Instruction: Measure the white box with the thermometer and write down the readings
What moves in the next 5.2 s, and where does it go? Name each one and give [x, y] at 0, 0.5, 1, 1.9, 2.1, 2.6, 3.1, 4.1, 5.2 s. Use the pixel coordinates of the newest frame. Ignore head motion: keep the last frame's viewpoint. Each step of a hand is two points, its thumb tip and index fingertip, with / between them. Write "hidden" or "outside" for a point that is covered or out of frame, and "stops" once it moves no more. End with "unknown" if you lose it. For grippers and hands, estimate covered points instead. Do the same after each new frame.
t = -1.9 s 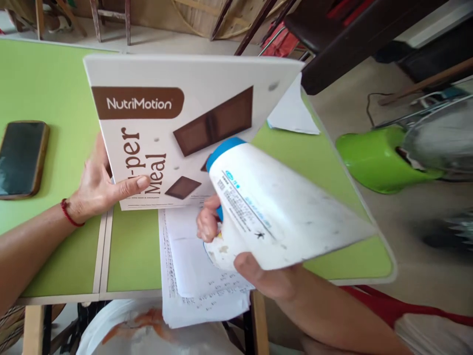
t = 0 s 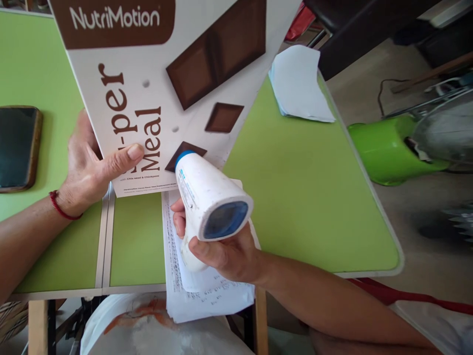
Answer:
white NutriMotion box: [174, 84] [172, 80] [157, 77] [164, 97] stops
white and blue infrared thermometer: [207, 202] [207, 201] [248, 162] stops
black pen: hidden hidden [214, 208] [216, 207] [219, 198] [218, 222] [245, 203] [241, 198] [241, 195]
left hand: [150, 156]/[130, 105] [148, 158]/[125, 99] [142, 148]/[110, 87] [181, 248]/[194, 224] [180, 247]/[190, 223] [184, 238]/[186, 221] [177, 234]/[184, 230] [174, 237]/[179, 236] [175, 235]/[179, 233]
right hand: [182, 250]/[188, 233] [181, 250]/[186, 231] [243, 184]/[248, 167] [210, 195]/[213, 191] [213, 185]/[202, 181] [222, 217]/[189, 180] [197, 183]/[174, 184] [181, 185]/[177, 191] [181, 184]/[179, 192]

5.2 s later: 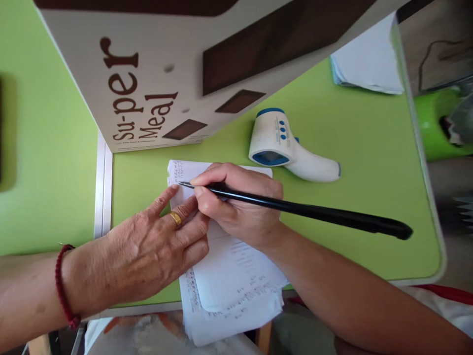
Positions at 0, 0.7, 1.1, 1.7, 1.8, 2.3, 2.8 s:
black pen: [292, 207] [293, 208] [297, 207] [297, 207] [297, 207] [299, 208] [299, 239]
right hand: [196, 185]/[194, 196] [199, 183]/[197, 195] [201, 185]/[200, 196] [202, 182]/[200, 193] [203, 182]/[199, 193] [203, 183]/[201, 194] [224, 183]/[212, 182]

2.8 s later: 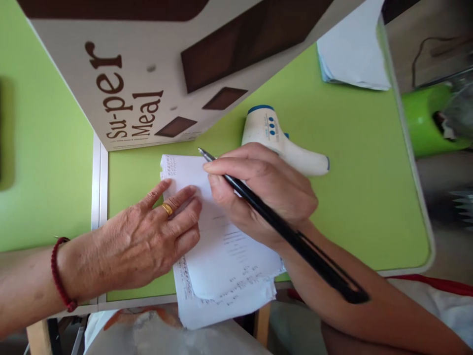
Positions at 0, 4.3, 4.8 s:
white and blue infrared thermometer: [277, 140] [270, 131] hidden
black pen: [281, 227] [212, 184] [212, 184]
right hand: [214, 178]/[201, 177] [255, 161]/[277, 108] unknown

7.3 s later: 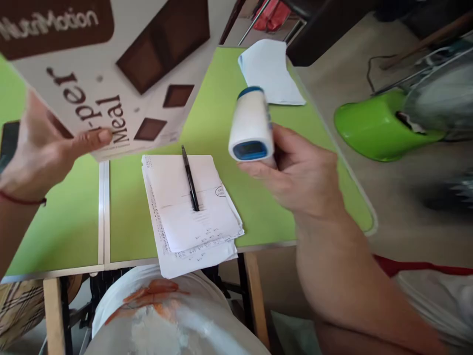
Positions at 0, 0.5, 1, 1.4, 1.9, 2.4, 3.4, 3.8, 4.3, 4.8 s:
white NutriMotion box: [126, 69] [149, 79] [165, 99] stops
white and blue infrared thermometer: [253, 128] [215, 137] [205, 140] stops
black pen: [191, 178] [191, 178] [189, 177] [241, 172] [209, 172] [206, 173] [203, 171] [202, 172] [201, 171] [202, 168]
left hand: [119, 142]/[82, 74] [141, 130]/[121, 78] [128, 142]/[110, 105] [161, 204]/[159, 191] [155, 202]/[158, 184] [153, 208]/[158, 188] [155, 202]/[160, 185] stops
right hand: [235, 162]/[246, 130] [210, 152]/[215, 131] [194, 161]/[181, 165] [186, 161]/[186, 166] [151, 170]/[157, 175] [149, 170]/[156, 177] [149, 170]/[157, 177] stops

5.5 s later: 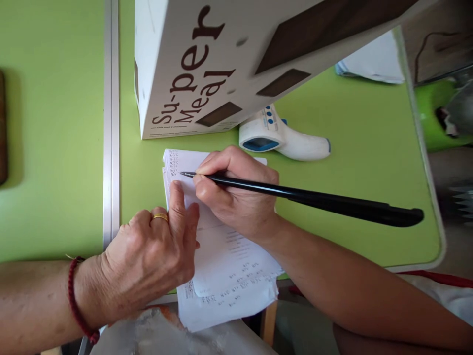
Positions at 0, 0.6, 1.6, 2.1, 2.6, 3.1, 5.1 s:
white NutriMotion box: [246, 45] [246, 45] outside outside hidden hidden hidden
white and blue infrared thermometer: [277, 135] [277, 135] [277, 135] [404, 82] [324, 194] [309, 187] [312, 133]
black pen: [299, 195] [324, 256] [220, 213] stops
left hand: [189, 230]/[194, 199] [187, 228]/[185, 209] unknown
right hand: [192, 178]/[205, 190] [234, 178]/[219, 180] [291, 151]/[294, 105] [318, 164]/[347, 107] [281, 277]/[253, 236] unknown

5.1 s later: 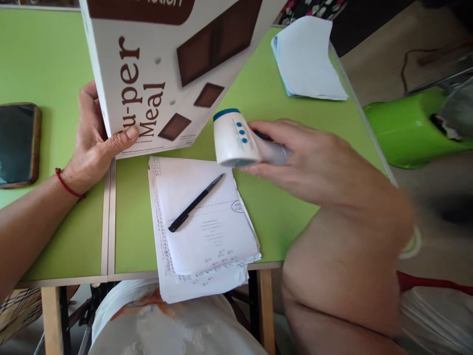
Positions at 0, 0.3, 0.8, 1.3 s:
white NutriMotion box: [176, 59] [185, 73] [176, 81] [176, 81]
black pen: [196, 203] [196, 203] [190, 204] [258, 168]
left hand: [137, 127]/[122, 87] [150, 132]/[144, 96] [158, 203]/[164, 203] [161, 205]/[173, 197]
right hand: [234, 161]/[237, 131] [238, 154]/[235, 136] [203, 187]/[200, 195] [232, 166]/[224, 169]

